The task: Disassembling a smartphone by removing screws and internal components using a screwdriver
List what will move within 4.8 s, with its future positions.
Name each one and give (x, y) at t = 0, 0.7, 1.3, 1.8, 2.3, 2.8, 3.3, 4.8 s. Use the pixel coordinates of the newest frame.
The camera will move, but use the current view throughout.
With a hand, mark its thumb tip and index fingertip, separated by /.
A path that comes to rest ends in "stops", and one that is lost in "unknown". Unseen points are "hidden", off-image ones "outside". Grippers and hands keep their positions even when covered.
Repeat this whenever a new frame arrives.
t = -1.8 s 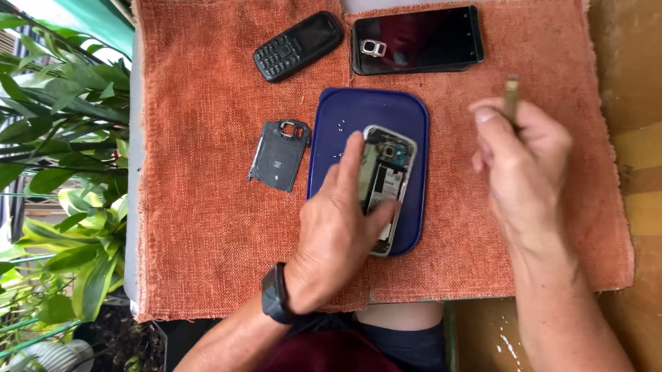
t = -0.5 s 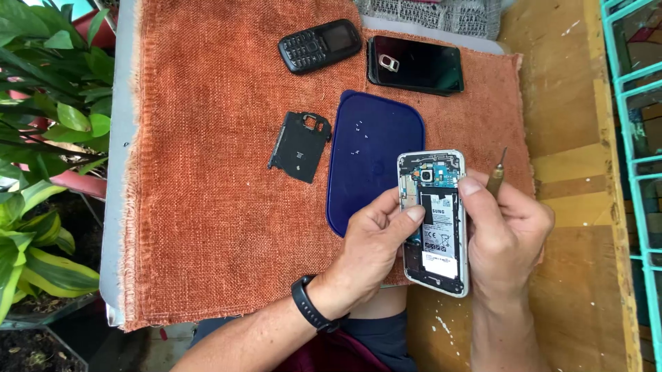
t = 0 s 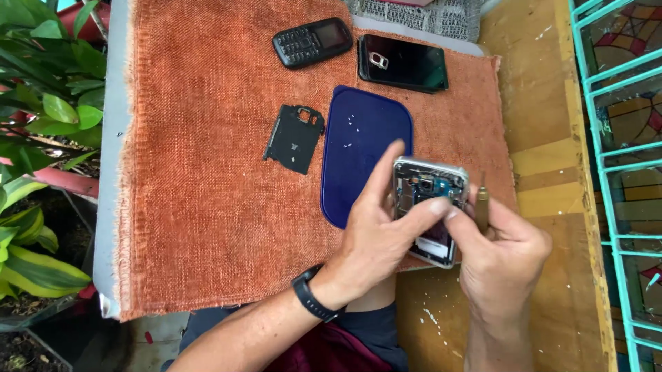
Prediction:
opened silver-framed smartphone: (428, 212) (451, 217) (450, 227) (451, 228) (448, 228) (436, 213) (403, 214) (428, 192)
small brass-colored screwdriver: (482, 207) (494, 263) (505, 270) (510, 270) (511, 267) (493, 234) (445, 219) (453, 218)
black inner phone cover plate: (295, 138) (295, 138) (295, 138) (295, 138) (295, 138) (295, 138) (299, 128) (416, 185)
left hand: (434, 201)/(401, 145) (438, 180)/(419, 126) (451, 185)/(446, 157) (453, 185)/(452, 160) (449, 184)/(451, 161) (439, 171)/(436, 144) (317, 153)/(306, 135) (408, 179)/(405, 188)
right hand: (447, 205)/(463, 181) (453, 249)/(476, 239) (457, 259)/(479, 244) (457, 263)/(479, 242) (458, 264)/(478, 241) (454, 242)/(463, 220) (426, 227)/(433, 202) (425, 225)/(431, 212)

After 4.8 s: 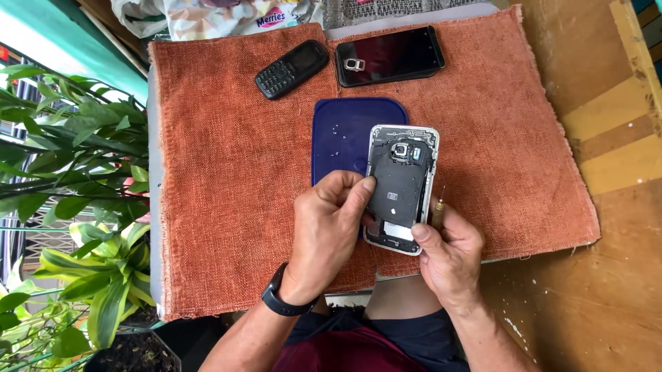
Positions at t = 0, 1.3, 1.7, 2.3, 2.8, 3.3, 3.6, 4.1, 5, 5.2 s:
opened silver-framed smartphone: (400, 189) (407, 196) (407, 195) (399, 206) (400, 207) (404, 215) (396, 217) (384, 228) (393, 224) (393, 225)
small brass-colored screwdriver: (439, 213) (450, 221) (447, 221) (441, 227) (439, 218) (458, 184) (447, 188) (442, 189) (450, 186) (448, 187)
black inner phone cover plate: (397, 183) (407, 189) (406, 189) (397, 195) (399, 203) (400, 209) (390, 214) (380, 222) (388, 219) (388, 217)
left hand: (369, 180)/(373, 189) (378, 191)/(377, 205) (379, 188)/(374, 200) (385, 178)/(397, 168) (387, 187)/(395, 182) (404, 199)/(408, 184) (389, 191)/(396, 179) (388, 188)/(387, 196) (386, 185)/(398, 189) (384, 185)/(398, 187)
right hand: (406, 224)/(413, 210) (413, 228)/(420, 200) (410, 226)/(417, 201) (410, 234)/(415, 206) (420, 229)/(421, 222) (427, 192)/(431, 185) (417, 195)/(421, 189) (409, 197)/(412, 196) (413, 193)/(410, 196) (422, 194)/(412, 204)

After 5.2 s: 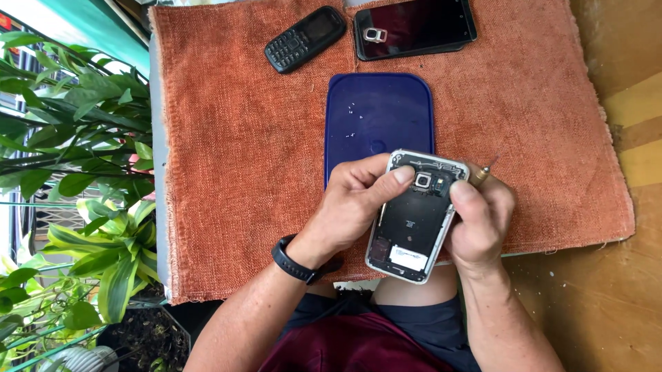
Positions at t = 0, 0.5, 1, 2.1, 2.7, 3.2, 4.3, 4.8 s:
opened silver-framed smartphone: (416, 216) (421, 212) (434, 214) (434, 212) (446, 201) (439, 181) (443, 195) (440, 204)
small brass-colored screwdriver: (480, 177) (483, 194) (501, 188) (495, 162) (504, 163) (490, 182) (494, 192) (490, 204)
black inner phone cover plate: (415, 210) (418, 211) (433, 214) (434, 204) (446, 193) (438, 172) (441, 190) (438, 200)
left hand: (409, 173)/(425, 175) (413, 177)/(429, 165) (425, 196)/(435, 157) (424, 189)/(438, 178) (426, 203)/(441, 194) (418, 198)/(436, 178) (414, 188)/(434, 189) (416, 183)/(435, 172)
right hand: (449, 183)/(437, 194) (446, 195)/(442, 189) (459, 193)/(452, 187) (455, 172)/(455, 184) (455, 179)/(455, 161) (445, 207)/(439, 160) (450, 220)/(446, 181) (443, 218)/(441, 191)

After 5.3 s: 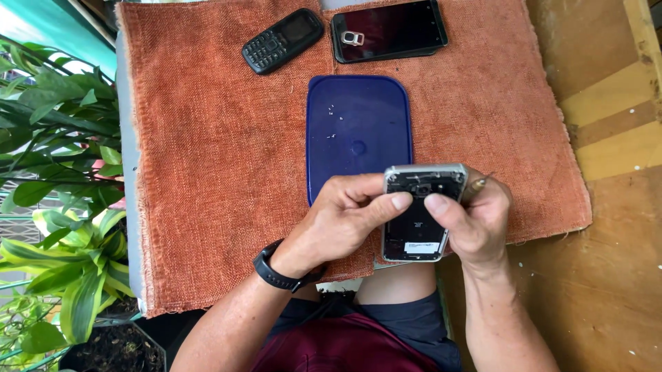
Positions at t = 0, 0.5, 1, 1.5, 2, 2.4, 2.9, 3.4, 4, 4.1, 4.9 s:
opened silver-framed smartphone: (422, 213) (421, 221) (414, 229) (398, 227) (409, 233) (403, 218) (414, 221) (418, 221) (417, 227) (418, 228) (411, 227)
small brass-colored screwdriver: (474, 187) (482, 187) (477, 178) (467, 183) (478, 210) (458, 201) (476, 220) (480, 220) (483, 208) (489, 210) (493, 213)
black inner phone cover plate: (420, 214) (419, 220) (414, 222) (398, 222) (409, 228) (402, 212) (412, 221) (416, 222) (415, 225) (416, 225) (410, 219)
left hand: (408, 197)/(426, 181) (408, 195)/(426, 185) (403, 192)/(410, 202) (398, 181)/(400, 201) (409, 189)/(413, 206) (394, 170)/(404, 193) (409, 192)/(422, 185) (413, 200)/(426, 187) (413, 198)/(428, 182) (413, 198)/(429, 182) (409, 187)/(421, 180)
right hand: (431, 197)/(428, 188) (422, 195)/(429, 196) (414, 190)/(424, 201) (417, 179)/(417, 208) (434, 197)/(449, 236) (418, 201)/(437, 235) (439, 208)/(448, 235) (447, 203)/(442, 209) (445, 202)/(435, 215) (449, 205)/(436, 213) (445, 209)/(438, 214)

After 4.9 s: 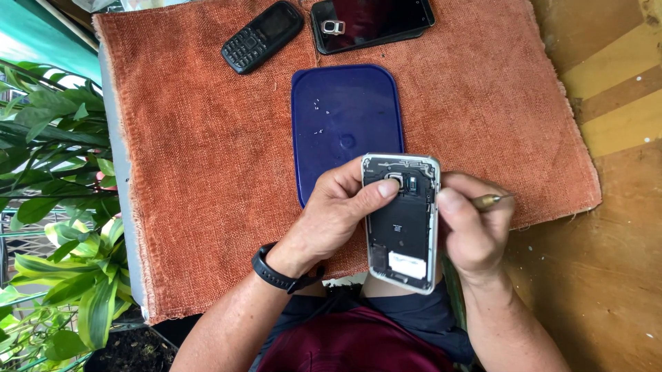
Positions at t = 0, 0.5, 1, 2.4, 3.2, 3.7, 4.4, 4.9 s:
opened silver-framed smartphone: (401, 222) (395, 212) (401, 213) (395, 213) (376, 217) (380, 220) stops
small brass-colored screwdriver: (486, 202) (460, 220) (474, 193) (479, 225) (463, 190) (477, 201) (475, 200) (473, 194)
black inner phone cover plate: (399, 214) (394, 206) (398, 209) (392, 213) (375, 214) (380, 219) stops
left hand: (395, 181)/(407, 172) (388, 173)/(396, 163) (395, 178)/(400, 169) (394, 195)/(398, 154) (402, 197)/(386, 163) (407, 206)/(394, 171) stops
right hand: (436, 201)/(430, 206) (413, 217)/(409, 182) (433, 191)/(426, 195) (431, 204)/(434, 210) (419, 188)/(431, 215) (428, 188)/(425, 195) (428, 190)/(424, 196) (429, 188)/(422, 190)

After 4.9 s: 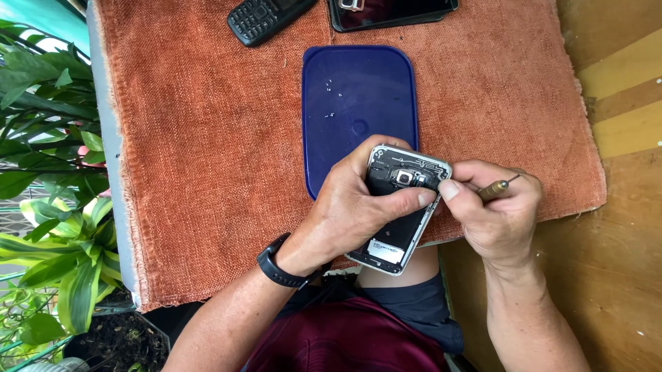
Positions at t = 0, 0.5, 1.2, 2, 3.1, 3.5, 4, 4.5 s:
opened silver-framed smartphone: (397, 209) (401, 205) (402, 203) (398, 207) (419, 196) (423, 193) (409, 184) (377, 198)
small brass-colored screwdriver: (492, 190) (492, 183) (492, 177) (475, 170) (515, 165) (517, 181) (486, 148) (467, 122)
black inner phone cover plate: (397, 209) (400, 206) (400, 204) (398, 206) (418, 195) (420, 196) (408, 183) (381, 197)
left hand: (430, 195)/(413, 161) (432, 195)/(414, 161) (428, 192)/(411, 157) (432, 196)/(414, 161) (399, 167)/(420, 151) (401, 172)/(423, 153) (389, 157)/(407, 139) (380, 158)/(376, 139)
right hand: (447, 181)/(438, 183) (451, 175)/(441, 185) (452, 174)/(441, 181) (438, 167)/(435, 190) (474, 163)/(468, 163) (476, 176)/(470, 156) (462, 148)/(457, 130) (484, 125)/(486, 113)

